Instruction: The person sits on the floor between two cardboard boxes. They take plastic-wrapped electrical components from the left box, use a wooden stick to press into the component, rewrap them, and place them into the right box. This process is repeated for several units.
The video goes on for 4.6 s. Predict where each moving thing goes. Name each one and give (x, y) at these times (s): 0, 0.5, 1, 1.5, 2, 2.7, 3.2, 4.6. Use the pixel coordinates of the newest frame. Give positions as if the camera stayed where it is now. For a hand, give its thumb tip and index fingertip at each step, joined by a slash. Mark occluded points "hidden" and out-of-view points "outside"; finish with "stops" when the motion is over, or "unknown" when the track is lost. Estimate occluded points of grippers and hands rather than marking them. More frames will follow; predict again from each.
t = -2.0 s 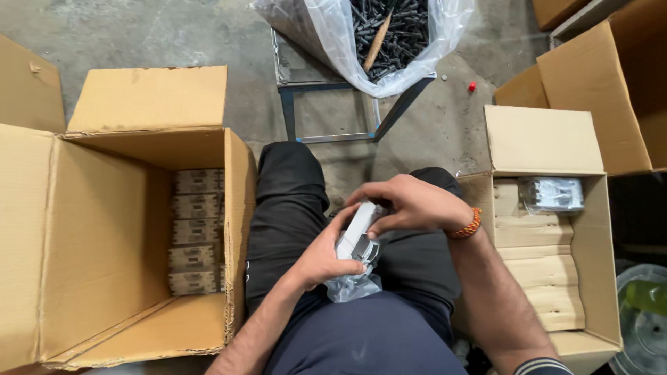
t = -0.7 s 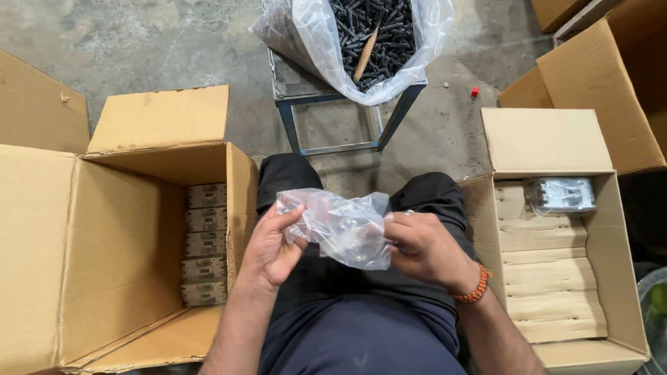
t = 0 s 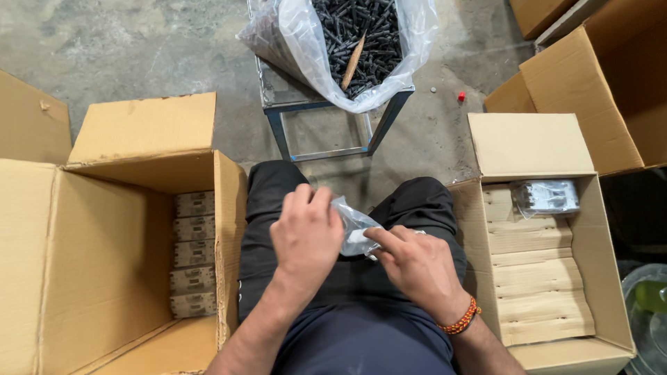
white electrical component: (373, 242) (406, 249) (378, 235) (387, 221) (388, 233) (349, 246) (411, 245) hidden
small clear plastic bag: (352, 223) (339, 198) (336, 193) (363, 206) (381, 229) (349, 263) (398, 249) hidden
left hand: (335, 205)/(329, 193) (325, 199)/(324, 189) (334, 199)/(331, 196) (380, 227)/(375, 226) (385, 238)/(383, 239) (351, 258)/(343, 244) (341, 256)/(345, 245) (173, 242)/(170, 239)
right hand: (377, 251)/(368, 233) (420, 254)/(425, 219) (398, 262)/(401, 234) (410, 243)/(415, 209) (400, 278)/(409, 221) (364, 245)/(359, 231) (444, 226)/(428, 226) (434, 200)/(446, 198)

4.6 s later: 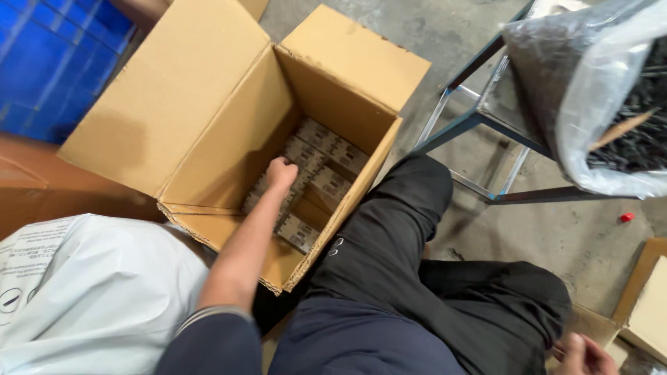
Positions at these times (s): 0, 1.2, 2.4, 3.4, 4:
white electrical component: hidden (319, 157) (476, 310) (466, 298) (480, 288)
small clear plastic bag: hidden (319, 157) (478, 308) (467, 297) (472, 279)
left hand: (295, 164)/(292, 159) (326, 158)/(322, 141) (458, 284)/(458, 272) (436, 248)/(447, 249) (428, 258)/(431, 265)
right hand: (569, 318)/(579, 324) (541, 296)/(544, 298) (548, 349)/(545, 340) (498, 325)/(497, 304) (509, 319)/(508, 308)

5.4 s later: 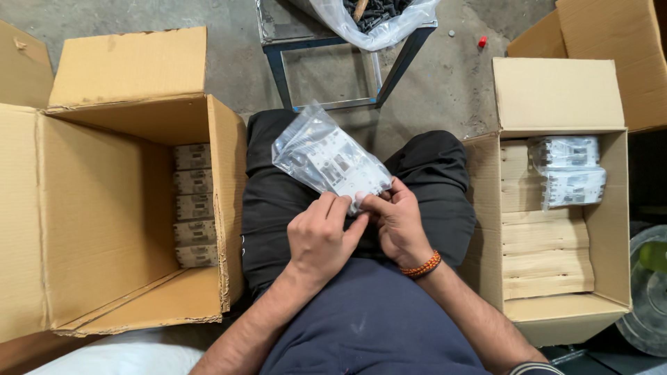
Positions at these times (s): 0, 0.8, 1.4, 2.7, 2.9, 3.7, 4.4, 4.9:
white electrical component: (344, 169) (361, 163) (367, 153) (392, 190) (379, 214) (334, 201) (325, 190) (317, 181)
small clear plastic bag: (329, 159) (353, 153) (361, 144) (296, 172) (275, 202) (325, 262) (325, 246) (320, 241)
left hand: (365, 214)/(348, 203) (362, 205)/(349, 206) (361, 198)/(352, 202) (244, 153)/(258, 146) (235, 143)/(259, 154) (329, 214)/(356, 190) (317, 195)/(342, 179) (310, 191)/(332, 166)
right hand: (365, 196)/(371, 177) (366, 188)/(382, 181) (363, 186)/(381, 182) (436, 197)/(432, 175) (428, 205)/(414, 184) (403, 19)/(408, 9) (399, 25)/(401, 20) (397, 73)/(398, 74)

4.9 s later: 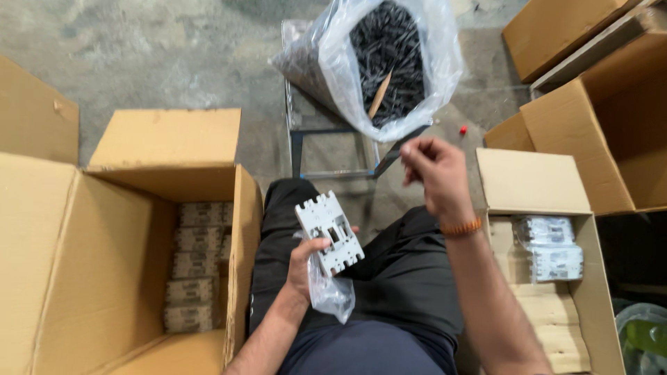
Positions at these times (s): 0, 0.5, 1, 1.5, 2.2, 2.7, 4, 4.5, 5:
white electrical component: (330, 233) (329, 230) (332, 230) (333, 231) (325, 228) (324, 229) (324, 232) (327, 228) (351, 216)
pointed wooden stick: (380, 94) (380, 94) (380, 94) (385, 87) (384, 222) (382, 233) (407, 201) (379, 95) (379, 95)
small black plastic pin: (401, 157) (354, 238) (349, 243) (345, 241) (339, 238) (339, 239) hidden hidden hidden
left hand: (325, 241)/(344, 220) (325, 246)/(346, 222) (331, 248)/(348, 225) (327, 244)/(347, 222) (321, 240)/(340, 219) (321, 242)/(340, 221) (321, 247)/(339, 222) (322, 235)/(339, 217) (330, 236)/(325, 214)
right hand: (407, 149)/(407, 150) (367, 238)/(366, 235) (359, 243)/(360, 237) (374, 102)/(389, 106) (405, 217)/(406, 206) (388, 232)/(393, 222) (415, 200)/(419, 198) (373, 200)/(375, 180) (379, 232)/(375, 216)

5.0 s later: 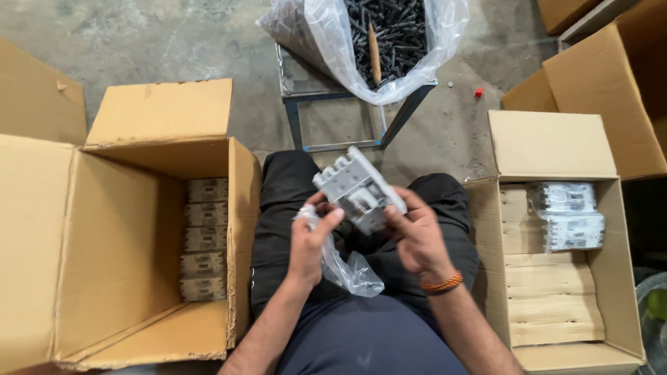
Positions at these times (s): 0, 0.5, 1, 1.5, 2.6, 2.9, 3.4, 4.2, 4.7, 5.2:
white electrical component: (360, 191) (392, 257) (389, 248) hidden (464, 236) (421, 227) (424, 227) (414, 215) (410, 230) (408, 249)
small clear plastic bag: (347, 266) (329, 200) (375, 229) (399, 231) (375, 191) (378, 218) (374, 188) (400, 203) (411, 227) (402, 228)
left hand: (338, 212)/(333, 189) (299, 193)/(307, 184) (336, 211)/(336, 207) (389, 219)/(377, 205) (362, 188)/(357, 173) (373, 188)/(370, 186) (394, 212)/(389, 210) (411, 230)/(411, 220) (402, 224)/(404, 225) (416, 275)/(422, 232)
right hand: (390, 207)/(387, 190) (398, 276)/(393, 228) (406, 260)/(390, 230) (410, 257)/(399, 230) (490, 249)/(498, 226) (442, 260)/(451, 237) (444, 247)/(450, 226) (432, 240)/(436, 217) (430, 270)/(443, 207) (404, 231)/(386, 228)

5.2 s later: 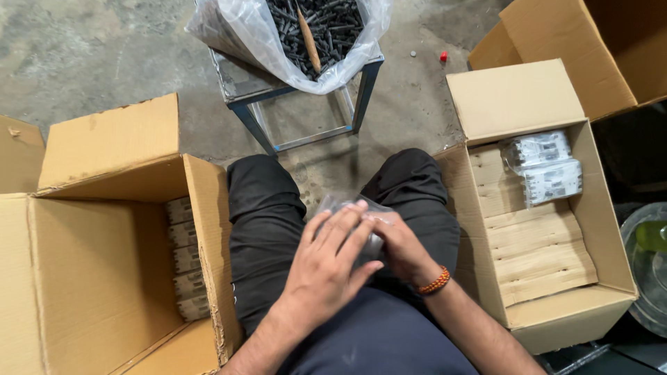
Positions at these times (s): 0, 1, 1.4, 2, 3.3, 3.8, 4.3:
white electrical component: (367, 237) (525, 223) (572, 232) (587, 224) (572, 195) hidden hidden
small clear plastic bag: (356, 219) (520, 225) (569, 231) (586, 225) (572, 195) hidden hidden
plastic-wrapped white electrical component: hidden hidden hidden hidden hidden (206, 247) (235, 230)
left hand: (376, 263)/(369, 219) (360, 252)/(359, 241) (354, 254)/(350, 246) (358, 259)/(353, 246) (349, 250)/(351, 234) (170, 246)/(173, 240) (226, 234)/(225, 237)
right hand: (367, 220)/(351, 221) (555, 225)/(542, 219) (602, 234)/(593, 239) (530, 192)/(576, 178) (526, 203)/(577, 183) (445, 173)/(465, 159) (361, 192)/(374, 176)

